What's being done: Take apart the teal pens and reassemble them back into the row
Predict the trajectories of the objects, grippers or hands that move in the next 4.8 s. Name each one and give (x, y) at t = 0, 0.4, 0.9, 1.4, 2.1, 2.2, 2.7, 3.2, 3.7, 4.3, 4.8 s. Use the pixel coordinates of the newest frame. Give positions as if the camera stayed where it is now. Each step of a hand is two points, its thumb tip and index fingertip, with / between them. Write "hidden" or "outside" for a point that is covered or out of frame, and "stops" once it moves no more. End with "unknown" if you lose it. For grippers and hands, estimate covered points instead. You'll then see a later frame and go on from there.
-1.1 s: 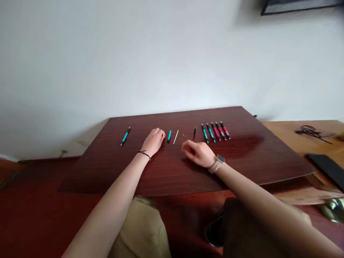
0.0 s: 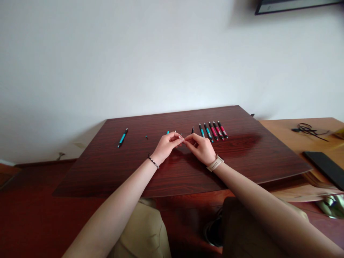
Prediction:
left hand: (185, 139)/(182, 140) (184, 140)/(184, 138) (184, 140)/(183, 138) (185, 140)/(183, 138) (184, 138)/(183, 137) (184, 138)/(183, 138) (184, 137)/(183, 140) (183, 135)/(181, 145) stops

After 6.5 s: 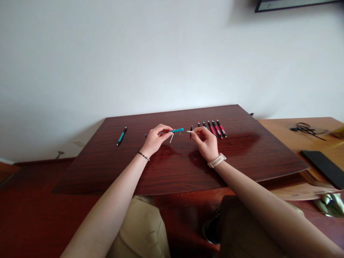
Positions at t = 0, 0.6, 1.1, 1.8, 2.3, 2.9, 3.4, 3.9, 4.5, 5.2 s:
teal pen barrel: (177, 130) (179, 132) (179, 133) (179, 132) (180, 131) (180, 131) (177, 127) (175, 124) (161, 117) (155, 117)
left hand: (173, 133)/(172, 132) (174, 135)/(175, 133) (175, 135)/(175, 134) (174, 134)/(175, 133) (174, 133)/(175, 132) (174, 133)/(175, 132) (173, 131)/(172, 130) (171, 129)/(170, 128) (160, 123)/(160, 122) (157, 121)/(156, 119)
right hand: (192, 133)/(193, 135) (191, 134)/(192, 135) (190, 135)/(190, 135) (189, 136)/(187, 132) (188, 137)/(187, 132) (187, 138)/(185, 133) (187, 139)/(184, 136) stops

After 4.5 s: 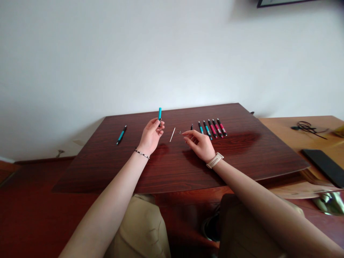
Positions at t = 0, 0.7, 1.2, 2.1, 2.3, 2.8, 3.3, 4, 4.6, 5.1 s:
teal pen barrel: (160, 116) (154, 116) (153, 115) (135, 120) (130, 123) (138, 128) (150, 133) (158, 138) (164, 140) (166, 140)
white ink refill: (173, 135) (173, 135) (173, 135) (173, 135) (173, 135) (173, 135) (169, 141) (175, 141) (176, 130) (174, 137)
left hand: (160, 122)/(159, 121) (156, 120)/(156, 118) (155, 119)/(155, 118) (137, 122)/(137, 122) (133, 126)/(132, 126) (144, 131)/(143, 134) (155, 134)/(153, 141) (163, 138)/(160, 144) (168, 141)/(165, 146) (170, 141)/(173, 138)
right hand: (185, 139)/(183, 136) (186, 139)/(183, 136) (185, 139)/(183, 136) (177, 143)/(173, 134) (172, 145)/(168, 134) (168, 147)/(167, 140) (176, 142)/(174, 141) (181, 147)/(179, 146) (174, 129)/(177, 130) (173, 131)/(167, 133)

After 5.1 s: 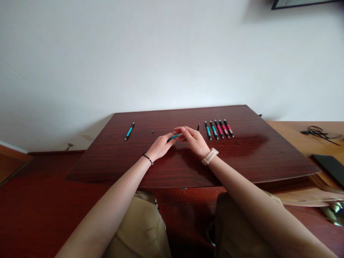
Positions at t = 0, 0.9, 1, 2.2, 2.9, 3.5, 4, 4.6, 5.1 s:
white ink refill: (181, 134) hidden hidden (172, 125) (177, 129) (180, 132) stops
small metal spring: hidden hidden hidden hidden hidden (186, 127) (183, 129) (181, 132) (180, 131)
left hand: (177, 138)/(180, 136) (178, 141)/(181, 139) (179, 140)/(181, 140) (173, 129)/(173, 138) (176, 133)/(175, 141) (178, 135)/(177, 143) (178, 135)/(178, 143) (180, 136)/(179, 142) (182, 138)/(182, 133)
right hand: (181, 128)/(174, 131) (183, 128)/(174, 133) (183, 128)/(175, 132) (178, 142)/(182, 131) (186, 139)/(181, 138) (188, 126)/(191, 119) (186, 127)/(188, 121) (182, 131)/(184, 123) (179, 135)/(179, 129)

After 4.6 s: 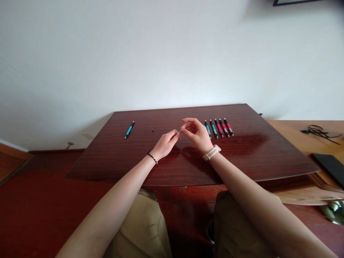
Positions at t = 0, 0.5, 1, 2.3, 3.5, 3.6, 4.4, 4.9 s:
teal pen barrel: hidden (174, 135) (173, 135) (174, 136) (176, 137) (176, 137) (175, 136) (178, 126)
black pen grip with tip: (198, 126) (198, 126) hidden (187, 123) (180, 132) (180, 132) (181, 132) (189, 125)
left hand: (180, 135)/(178, 141) (182, 136)/(181, 132) (179, 136)/(181, 131) (180, 138)/(182, 134) (181, 140)/(183, 133) (181, 139)/(183, 133) (179, 138)/(182, 129) (171, 127)/(172, 129)
right hand: (181, 130)/(183, 121) (179, 134)/(179, 128) (193, 122)/(195, 118) (192, 120)/(192, 118) (182, 131)/(181, 128) (181, 131)/(181, 128) (182, 128)/(185, 129) (193, 122)/(195, 122)

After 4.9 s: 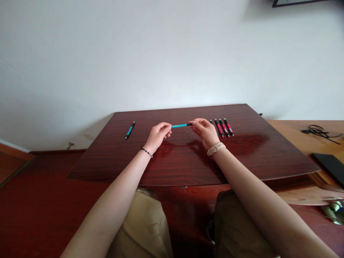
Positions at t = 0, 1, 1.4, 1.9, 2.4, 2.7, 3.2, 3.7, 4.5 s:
black pen grip with tip: (190, 125) (189, 127) (186, 126) (186, 127) (185, 126) (186, 128) (185, 127) (188, 129) (184, 129)
left hand: (172, 127)/(172, 129) (169, 125)/(169, 125) (168, 125)/(168, 124) (168, 125)/(168, 125) (168, 125)/(169, 125) (169, 125)/(169, 126) (169, 125)/(169, 126) (170, 125)/(169, 126) (168, 123)/(168, 122)
right hand: (193, 122)/(195, 122) (191, 122)/(192, 123) (189, 126)/(190, 123) (188, 127)/(189, 122) (187, 126)/(188, 123) (188, 127)/(187, 124) (187, 127)/(187, 123) (188, 124)/(186, 125) (184, 129)/(183, 129)

